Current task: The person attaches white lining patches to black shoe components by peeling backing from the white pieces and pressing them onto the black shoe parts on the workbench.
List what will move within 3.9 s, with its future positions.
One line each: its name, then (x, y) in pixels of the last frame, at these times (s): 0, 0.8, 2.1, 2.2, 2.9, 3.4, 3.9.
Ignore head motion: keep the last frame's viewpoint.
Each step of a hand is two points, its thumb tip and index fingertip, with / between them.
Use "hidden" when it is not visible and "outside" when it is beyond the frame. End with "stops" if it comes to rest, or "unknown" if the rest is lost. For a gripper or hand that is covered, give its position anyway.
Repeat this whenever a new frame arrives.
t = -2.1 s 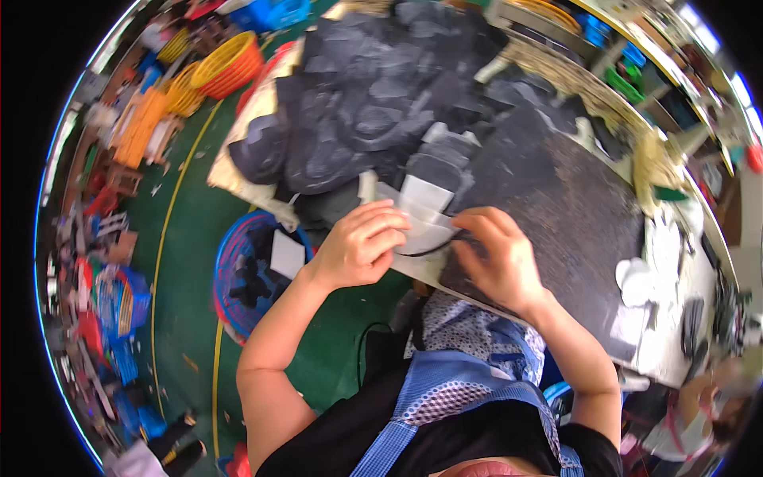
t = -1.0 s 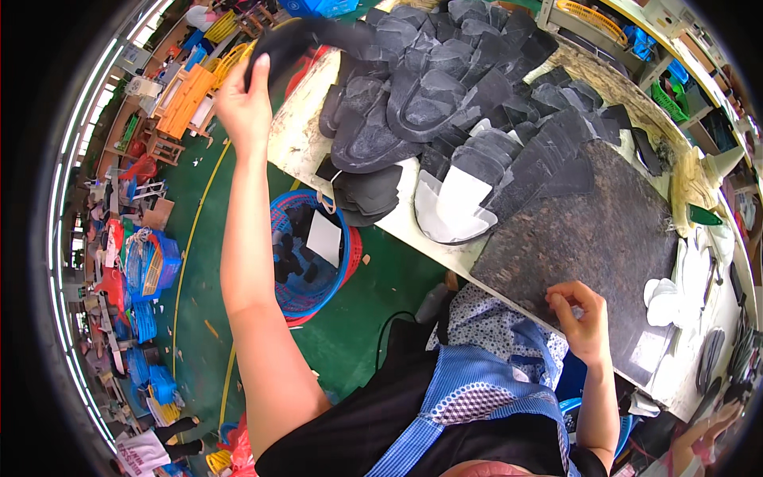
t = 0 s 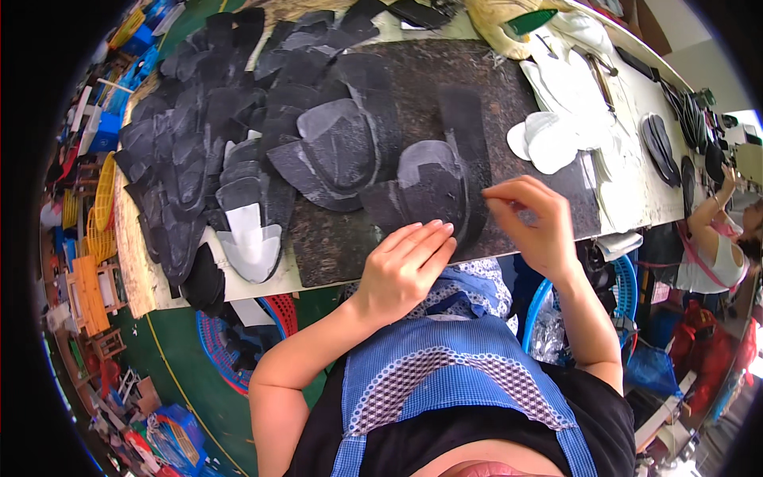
black U-shaped shoe upper: (435, 197) (441, 179) (456, 197) stops
small white rounded patch: (553, 145) (553, 145) (571, 149) (561, 170) (473, 218) (470, 206) (478, 233)
left hand: (438, 258)/(450, 241) (459, 274)/(464, 204) (479, 303)/(476, 228) (490, 300)/(483, 236) (474, 231)/(478, 231) (480, 222)/(486, 223) (479, 256)/(477, 248)
right hand: (499, 204)/(493, 194) (511, 323)/(535, 318) (583, 170)/(585, 172) (589, 197)/(584, 191) (485, 243)/(475, 214) (493, 230)/(486, 207) (491, 224)/(482, 224)

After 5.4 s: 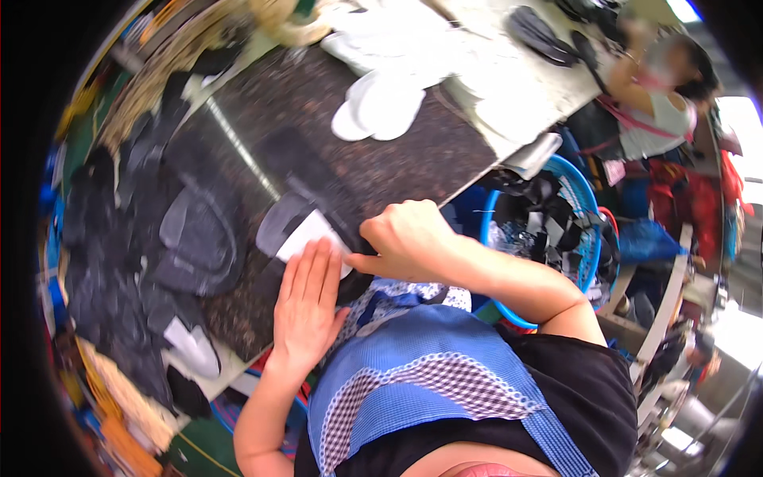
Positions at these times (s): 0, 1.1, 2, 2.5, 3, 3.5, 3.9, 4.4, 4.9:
black U-shaped shoe upper: (197, 235) (197, 235) (197, 235) (197, 235) (197, 235) (197, 235) (160, 221) (312, 238) (301, 242)
wide white translucent patch: hidden (528, 76) (312, 204) (374, 298) (341, 265) (353, 258) (335, 270) hidden hidden
small white rounded patch: (389, 106) (389, 106) (389, 106) (389, 106) (389, 106) (389, 106) (389, 106) (399, 79) (513, 93)
left hand: (341, 311)/(338, 251) (375, 291)/(376, 256) (294, 237)/(303, 243) (348, 334)/(349, 327) (309, 282)/(304, 292) (336, 317)/(333, 285) (149, 261)/(138, 245) (360, 299)/(345, 271) (403, 86)/(408, 66)
right hand: (365, 258)/(393, 246) (561, 96)/(550, 92) (492, 111)/(490, 106) (400, 290)/(382, 291) (356, 247)/(369, 247) (376, 278)/(369, 265) (400, 134)/(400, 119) (444, 59)/(443, 66) (534, 80)/(527, 84)

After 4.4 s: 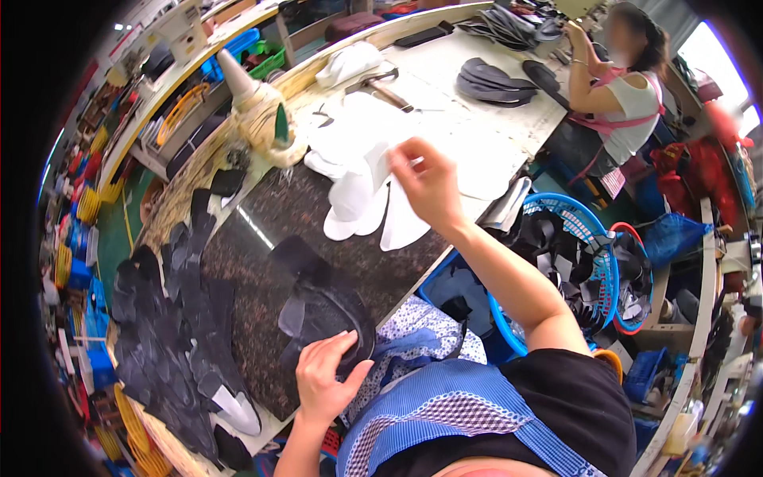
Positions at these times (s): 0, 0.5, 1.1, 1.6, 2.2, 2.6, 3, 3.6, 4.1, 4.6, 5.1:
black U-shaped shoe upper: (324, 316) (306, 319) stops
small white rounded patch: (364, 185) (464, 162) (530, 144) (395, 229) (396, 294) (365, 311) (339, 305) (372, 312) (399, 341) (401, 345) (390, 329)
left hand: (370, 361)/(354, 339) (379, 183)/(379, 165) (412, 224)/(387, 160) (410, 243)/(406, 231) (389, 302)/(382, 300) (398, 327)/(390, 318) (362, 302)/(369, 304) (365, 322)/(366, 319) (387, 332)/(385, 330) (394, 320)/(402, 312) (373, 334)/(381, 322)
right hand: (394, 157)/(396, 161) (479, 142)/(475, 148) (572, 166)/(563, 168) (411, 238)/(409, 217) (466, 304)/(463, 295) (397, 302)/(380, 286) (380, 308)/(357, 293) (383, 292)/(379, 294) (408, 314)/(407, 314) (409, 329)/(413, 323) (487, 242)/(478, 243)

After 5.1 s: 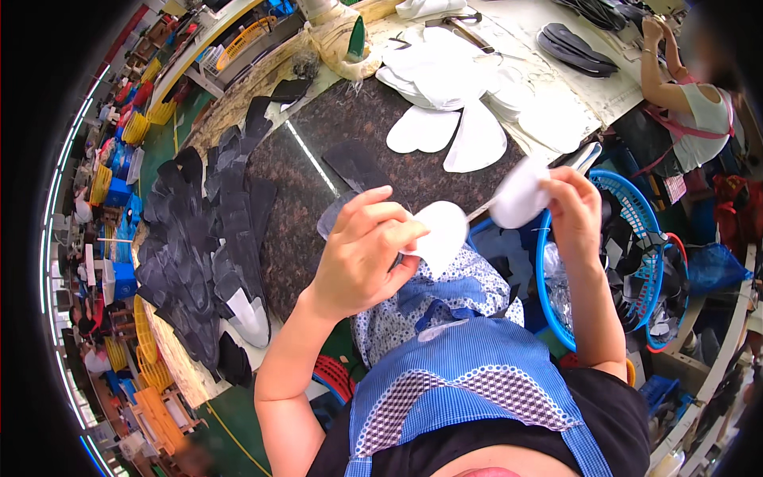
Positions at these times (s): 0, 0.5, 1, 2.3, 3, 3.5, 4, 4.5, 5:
small white rounded patch: (439, 235) (363, 315) (339, 305) (369, 233) stops
wide white translucent patch: (477, 140) (477, 140) (477, 140) (477, 140) (500, 120) (393, 183) (372, 200) (368, 194) (397, 187)
small rounded backing paper: (520, 193) (514, 239) hidden hidden hidden hidden hidden hidden hidden
left hand: (414, 251)/(427, 233) (342, 307)/(341, 300) (317, 293)/(315, 288) (398, 306)/(395, 236) (404, 287)/(390, 229) (374, 198)/(397, 208) (400, 228)/(396, 225) (401, 219)/(395, 220) (416, 210)/(405, 221)
right hand: (549, 185)/(540, 184) (517, 255)/(528, 258) (528, 261)/(528, 259) (393, 253)/(417, 253) (519, 131)/(513, 131) (419, 217)/(419, 200) (417, 222)/(409, 215) (415, 211)/(409, 204) (417, 213)/(422, 205)

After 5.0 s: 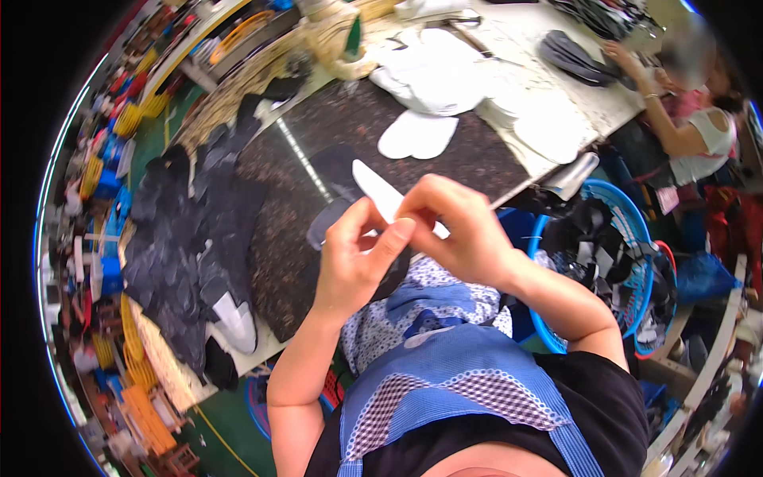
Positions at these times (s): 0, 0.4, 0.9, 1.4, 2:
wide white translucent patch: (387, 197) (335, 229) (385, 330) (348, 270) (361, 262)
left hand: (406, 221)/(395, 231) (314, 249)/(315, 247) (418, 309)/(444, 317) (338, 270)/(340, 285) (390, 290)/(400, 271)
right hand: (407, 224)/(412, 215) (572, 179)/(565, 190) (442, 338)/(430, 308) (379, 241)/(394, 237) (415, 209)/(439, 199)

